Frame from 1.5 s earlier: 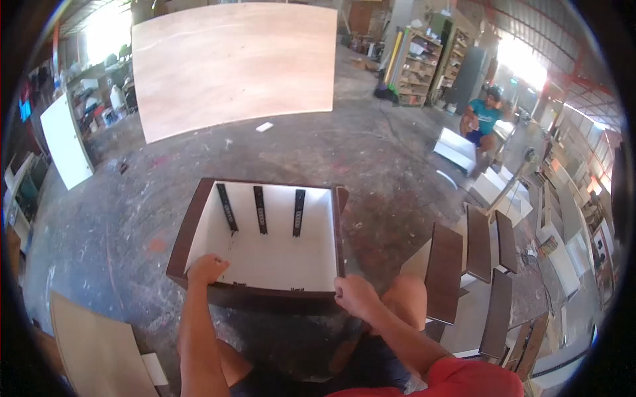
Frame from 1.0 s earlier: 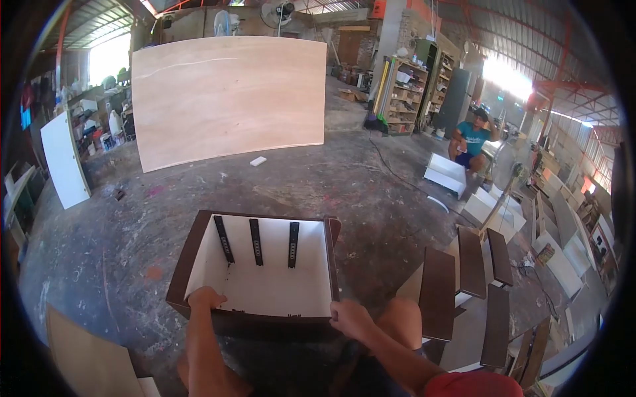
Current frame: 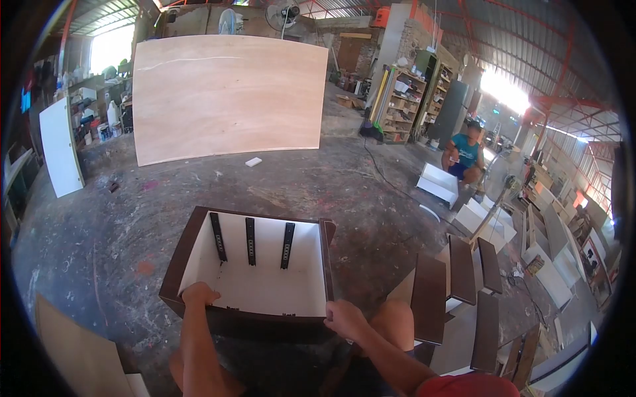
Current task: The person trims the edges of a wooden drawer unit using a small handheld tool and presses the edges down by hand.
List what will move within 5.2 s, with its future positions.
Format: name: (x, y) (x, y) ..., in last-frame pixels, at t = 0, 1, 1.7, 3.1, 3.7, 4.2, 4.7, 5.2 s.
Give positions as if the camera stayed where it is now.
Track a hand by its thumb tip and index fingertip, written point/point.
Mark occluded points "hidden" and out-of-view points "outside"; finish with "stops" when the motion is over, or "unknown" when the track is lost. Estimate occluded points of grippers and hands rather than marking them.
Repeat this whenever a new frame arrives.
brown drawer unit with white interior: (250, 268) (251, 269) (253, 267) (261, 269) (265, 269) stops

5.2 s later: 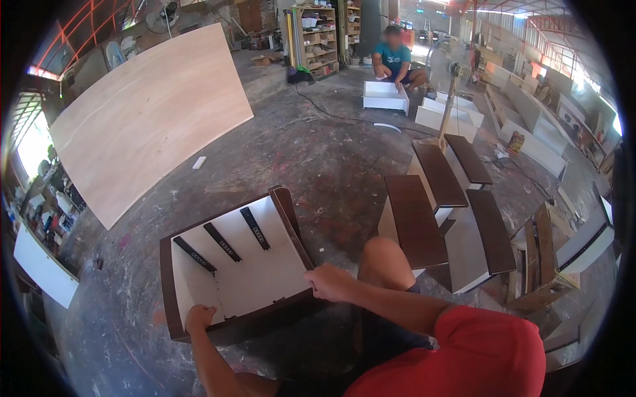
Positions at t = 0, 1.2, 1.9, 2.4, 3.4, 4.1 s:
brown drawer unit with white interior: (237, 266) (236, 267) (237, 266) (236, 267) (252, 267) (258, 263)
left hand: (214, 309)/(207, 311) (213, 308)/(207, 310) (211, 306)/(205, 310) (211, 307)/(205, 310) (314, 296)/(299, 282) (334, 308)/(315, 289)
right hand: (316, 290)/(315, 284) (317, 289)/(317, 284) (314, 289)/(313, 284) (315, 287)/(314, 284) (287, 215)/(297, 213) (293, 202)/(301, 202)

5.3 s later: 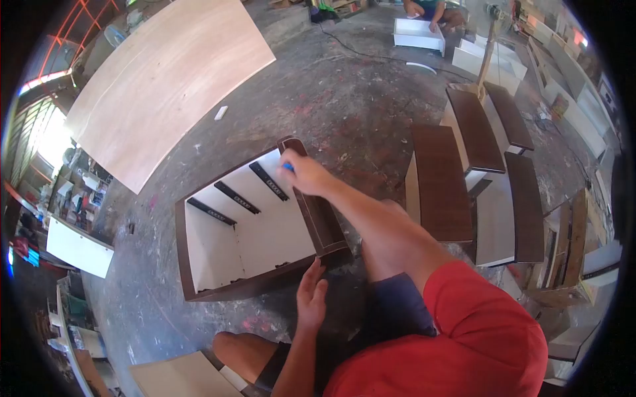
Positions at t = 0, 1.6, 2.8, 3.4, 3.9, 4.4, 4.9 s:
brown drawer unit with white interior: (258, 226) (241, 240) (247, 238) stops
small blue trimming tool: (288, 168) (269, 237) hidden (282, 280) (283, 301) (283, 292) (285, 301)
left hand: (324, 282)/(315, 260) (228, 291)/(219, 282) (223, 279)/(206, 269) (221, 280)/(210, 270) (222, 279)/(217, 271) stops
right hand: (278, 170)/(285, 164) (268, 248)/(265, 239) (281, 300)/(277, 298) (281, 292)/(282, 292) (284, 304)/(284, 303) (284, 297)/(284, 298) (284, 306)/(280, 306)

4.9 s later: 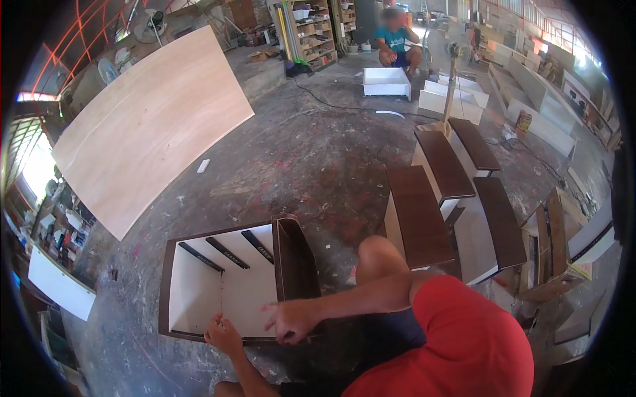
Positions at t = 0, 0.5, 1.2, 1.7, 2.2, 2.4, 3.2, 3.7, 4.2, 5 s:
brown drawer unit with white interior: (238, 284) (238, 284) (238, 284) (238, 284) (238, 284) (238, 284) (237, 288) (238, 289) (245, 301) (246, 299)
small blue trimming tool: (289, 335) (285, 319) (285, 317) (283, 309) (287, 333) (282, 296) (280, 279) (279, 289) hidden hidden
left hand: (222, 321)/(220, 316) (223, 320)/(220, 316) (223, 320)/(221, 316) (223, 320)/(221, 316) (222, 319)/(221, 316) (223, 321)/(221, 317) (278, 317)/(266, 309) (291, 327)/(279, 320) (288, 351)/(275, 337) (245, 332)/(243, 329)
right hand: (289, 339)/(285, 341) (286, 327)/(283, 328) (285, 324)/(284, 326) (284, 319)/(284, 319) (286, 335)/(286, 335) (281, 306)/(281, 307) (278, 291)/(280, 289) (277, 293)/(278, 292) (284, 248)/(286, 248) (286, 243)/(286, 242)

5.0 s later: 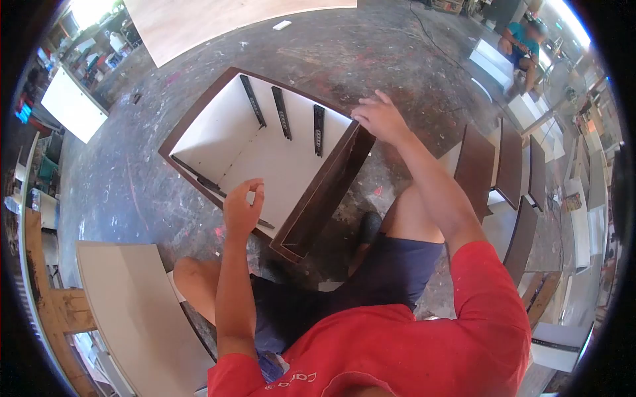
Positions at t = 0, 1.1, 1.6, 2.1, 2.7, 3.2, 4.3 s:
left hand: (260, 188)/(259, 183) (260, 188)/(259, 185) (263, 188)/(262, 184) (266, 188)/(263, 183) (309, 218)/(301, 192) (335, 193)/(323, 163) (308, 220)/(300, 194)
right hand: (356, 120)/(354, 119) (290, 226)/(287, 224) (294, 223)/(296, 219) (327, 168)/(330, 169) (351, 131)/(353, 134) (356, 125)/(356, 127) (354, 128)/(352, 128)

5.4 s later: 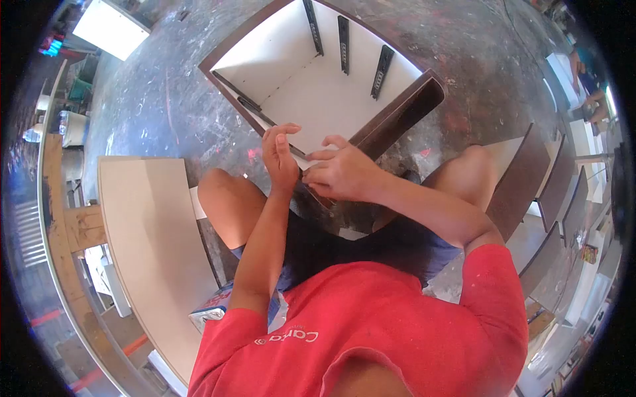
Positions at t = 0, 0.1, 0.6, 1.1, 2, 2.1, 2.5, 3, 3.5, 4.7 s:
left hand: (280, 133)/(296, 131) (279, 134)/(297, 134) (291, 132)/(297, 130) (301, 132)/(301, 127) (299, 133)/(297, 124) (299, 133)/(298, 124) (286, 133)/(288, 123) (278, 134)/(284, 126) (274, 132)/(278, 122) (310, 150)/(313, 134)
right hand: (319, 179)/(317, 177) (328, 167)/(326, 164) (381, 117)/(384, 116) (429, 77)/(427, 77) (392, 111)/(394, 112) (369, 136)/(373, 135) (325, 182)/(327, 173) (315, 184)/(322, 180) (314, 186)/(321, 183) (335, 161)/(341, 160)

